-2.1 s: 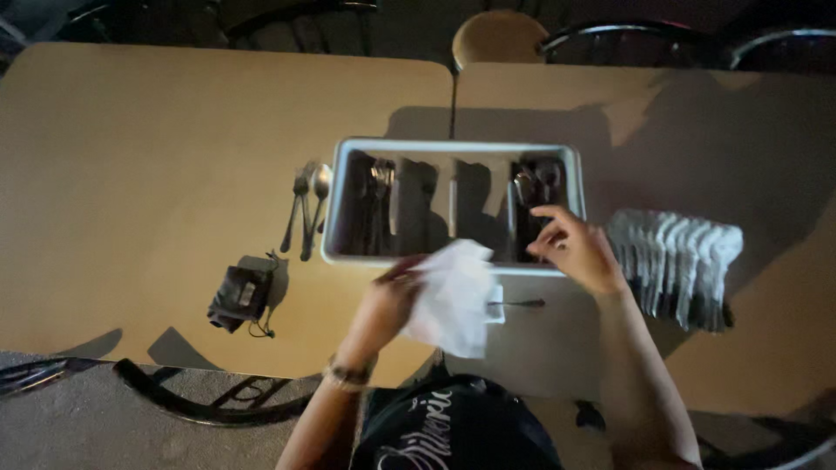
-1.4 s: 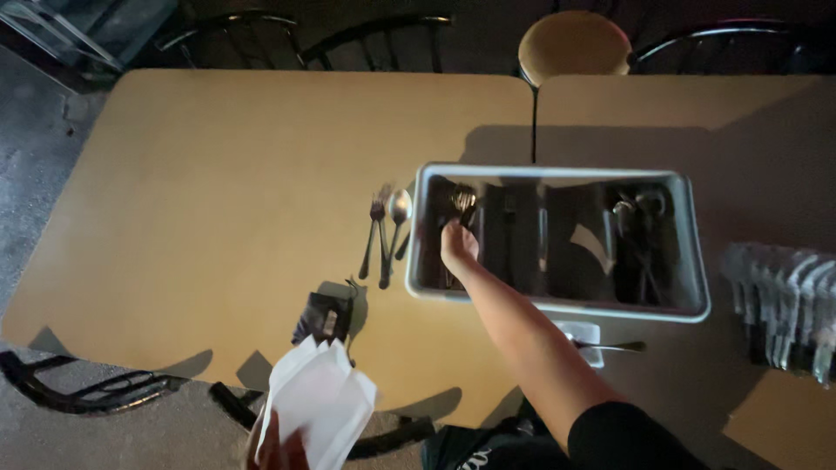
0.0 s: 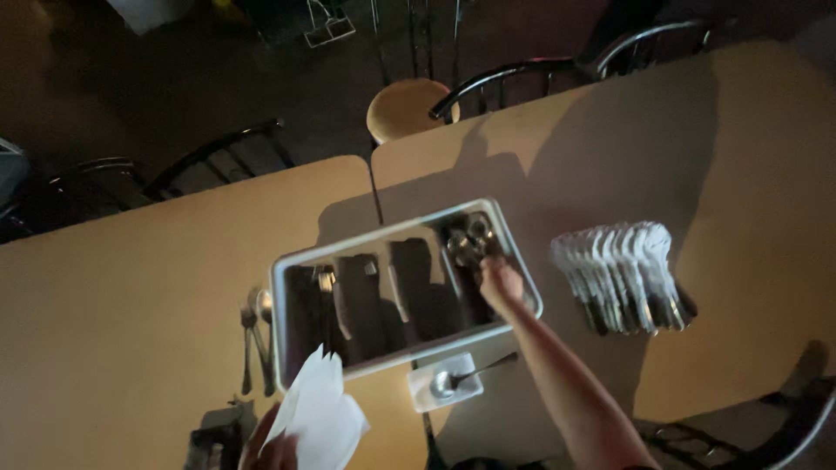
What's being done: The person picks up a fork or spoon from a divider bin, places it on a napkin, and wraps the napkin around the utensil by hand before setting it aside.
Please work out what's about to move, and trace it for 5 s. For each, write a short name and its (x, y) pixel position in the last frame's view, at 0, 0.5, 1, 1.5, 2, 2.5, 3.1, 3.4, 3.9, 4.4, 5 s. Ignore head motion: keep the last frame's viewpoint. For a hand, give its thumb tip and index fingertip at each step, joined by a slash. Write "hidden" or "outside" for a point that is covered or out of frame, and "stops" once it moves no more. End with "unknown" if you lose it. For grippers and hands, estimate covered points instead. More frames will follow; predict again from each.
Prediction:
white paper napkin: (317, 415) (354, 386) (429, 372) (546, 389) (572, 443) (565, 420) (576, 403) (565, 407) (534, 441) (530, 450) (510, 459)
metal fork: hidden hidden (528, 266) (636, 443) (563, 451) (555, 440) (557, 442) (550, 450) (514, 454) outside outside
metal spoon: (489, 255) (485, 260) (528, 259) (638, 433) (562, 442) (553, 431) (556, 438) (551, 447) (515, 451) outside outside
left hand: (296, 400)/(291, 398) (352, 353)/(350, 342) (413, 359)/(420, 342) (521, 367)/(545, 357) (525, 420)/(521, 352) (531, 380)/(543, 357) (549, 366)/(556, 354) (545, 368)/(552, 354) (516, 406)/(523, 395) (523, 423)/(530, 411) (509, 427)/(517, 415)
right hand: (487, 276)/(485, 270) (487, 286)/(485, 279) (528, 282)/(523, 271) outside/(631, 432) outside/(550, 443) outside/(546, 431) (561, 462)/(538, 426) (555, 459)/(537, 431) outside/(499, 458) outside (529, 427)/(526, 416)

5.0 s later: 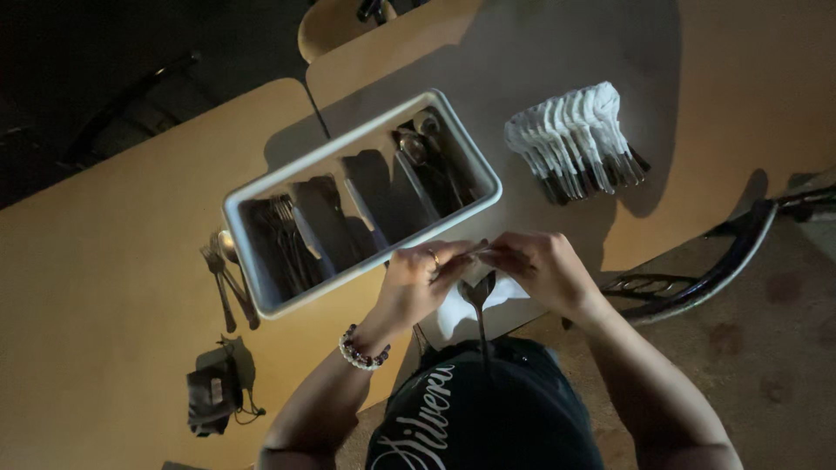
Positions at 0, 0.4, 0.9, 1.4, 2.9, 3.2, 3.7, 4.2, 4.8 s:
white paper napkin: (475, 290) (474, 298) (478, 290) (468, 302) (481, 291) (487, 292) (500, 304) (500, 291) (420, 302)
metal fork: (479, 311) (479, 311) (478, 305) (481, 309) (493, 319) (493, 322) (494, 322) (497, 311) (426, 313)
metal spoon: (479, 308) (479, 308) (478, 303) (481, 306) (493, 316) (493, 319) (494, 322) (497, 311) (427, 313)
left hand: (470, 262)/(476, 250) (467, 263)/(478, 252) (465, 261)/(472, 243) (467, 268)/(477, 244) (472, 348)/(464, 287) (502, 320)/(481, 268) (475, 319)/(490, 272) (465, 321)/(496, 295) (396, 294)/(389, 264)
right hand: (489, 259)/(487, 252) (489, 258)/(489, 248) (524, 273)/(507, 230) (493, 259)/(497, 255) (499, 268)/(494, 259) (497, 264)/(492, 259) (494, 272)/(493, 260) (505, 260)/(507, 252) (413, 281)/(408, 267)

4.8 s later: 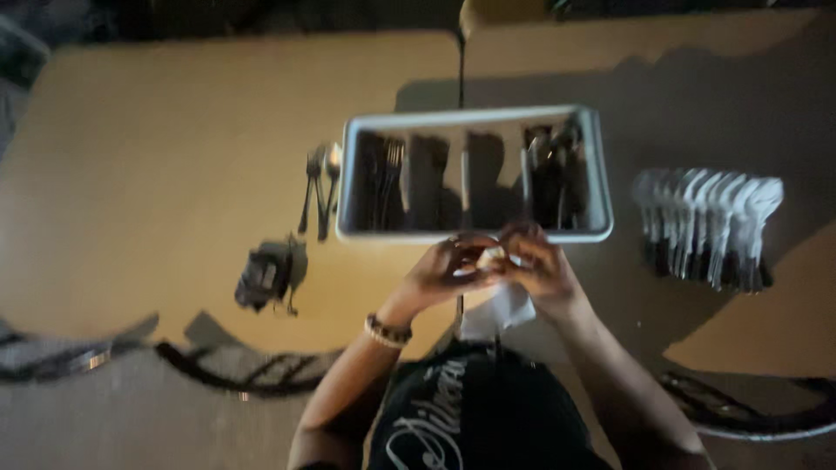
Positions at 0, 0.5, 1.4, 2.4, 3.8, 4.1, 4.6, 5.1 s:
white paper napkin: (496, 290) (478, 298) (442, 247) (410, 253) (591, 189) (608, 186) (616, 181) (437, 216)
metal fork: (496, 303) (481, 312) hidden hidden (562, 228) (584, 230) (574, 215) (450, 248)
metal spoon: (498, 303) (485, 312) hidden hidden (562, 228) (584, 230) (574, 215) (450, 248)
left hand: (483, 272)/(488, 242) (480, 282)/(478, 280) (455, 241)/(466, 243) (441, 251)/(436, 242) (515, 280)/(522, 295) (546, 285)/(550, 298) (521, 268)/(519, 258) (449, 254)/(442, 232)
right hand: (496, 268)/(498, 253) (470, 263)/(471, 250) (447, 304)/(456, 265) (478, 241)/(467, 227) (564, 231)/(548, 235) (593, 234)/(581, 235) (569, 217)/(561, 215) (462, 257)/(451, 251)

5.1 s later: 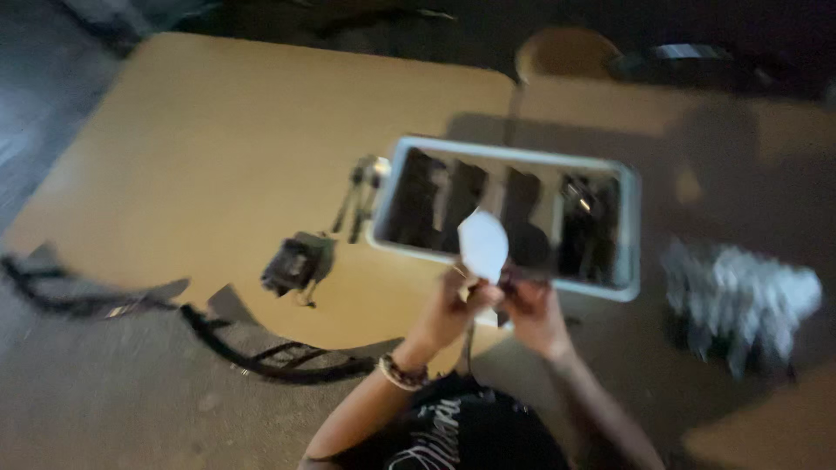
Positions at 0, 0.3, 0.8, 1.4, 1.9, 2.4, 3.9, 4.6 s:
white paper napkin: (483, 245) (341, 230) (276, 298) (306, 267) (295, 270) (311, 277) (312, 273) (316, 270)
metal fork: (489, 279) (389, 267) (329, 307) (347, 295) (350, 292) (364, 284) stops
metal spoon: (489, 279) (389, 267) (329, 307) (347, 295) (350, 292) (364, 284) stops
left hand: (490, 284)/(486, 262) (368, 252)/(381, 261) (321, 283)/(312, 317) (348, 289)/(333, 321) (348, 272)/(336, 308) (360, 263)/(353, 297) (360, 270)/(347, 304) (363, 273)/(347, 307)
right hand: (496, 291)/(487, 283) (446, 295)/(432, 301) (396, 314)/(395, 311) (415, 310)/(398, 339) (414, 310)/(407, 327) (423, 303)/(422, 302) (414, 311)/(424, 312) (426, 307)/(431, 311)

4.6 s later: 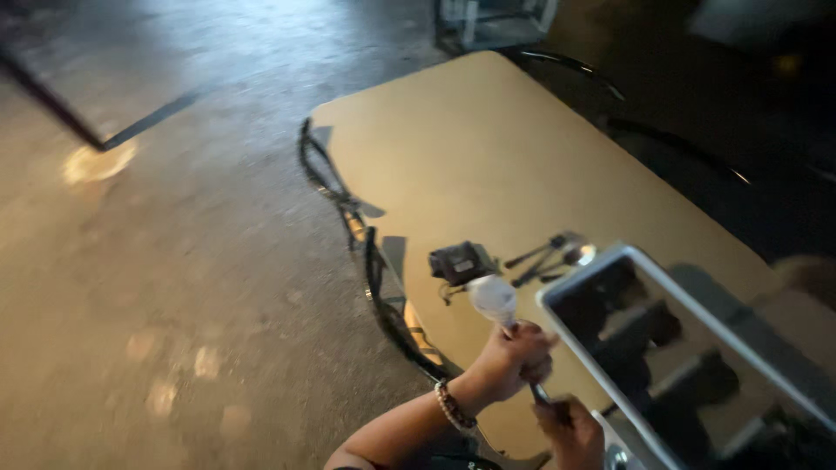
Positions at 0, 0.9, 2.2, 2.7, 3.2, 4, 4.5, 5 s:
white paper napkin: (494, 300) (746, 404) outside outside stops
metal fork: (517, 342) (730, 465) outside outside stops
metal spoon: (517, 342) (730, 465) outside outside stops
left hand: (554, 339)/(517, 352) (718, 424)/(686, 458) (639, 449)/(640, 446) (626, 464)/(627, 453) outside/(626, 462) outside outside/(675, 456) outside/(709, 447)
right hand: (548, 406)/(548, 412) outside outside outside outside outside outside outside

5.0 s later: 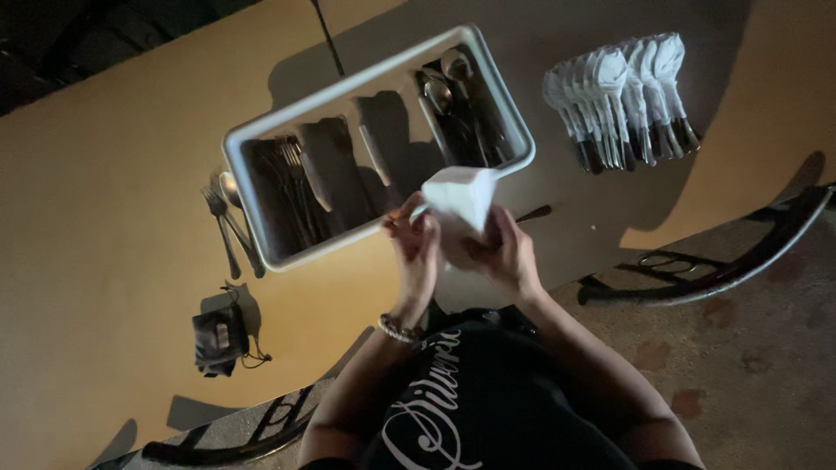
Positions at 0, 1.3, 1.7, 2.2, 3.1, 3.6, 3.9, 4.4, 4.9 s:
stack of white napkins: (457, 211) (460, 239) (464, 245) (441, 242) (452, 250) (456, 238) (461, 244) (456, 240) (463, 231)
white paper napkin: hidden (519, 270) (514, 276) (499, 256) (495, 239) stops
left hand: (439, 227)/(415, 196) (480, 261)/(462, 222) (480, 268)/(467, 229) (463, 257)/(454, 222) (465, 264)/(455, 218) (482, 270)/(442, 220) (484, 270)/(452, 218) (491, 281)/(468, 214) (492, 268)/(455, 209)
right hand: (458, 247)/(476, 209) (506, 251)/(498, 242) (504, 248)/(493, 244) (517, 228)/(515, 212) (508, 236)/(499, 225) (496, 248)/(490, 241) (495, 248)/(489, 240) (489, 245)/(482, 244) (496, 241)/(487, 238)

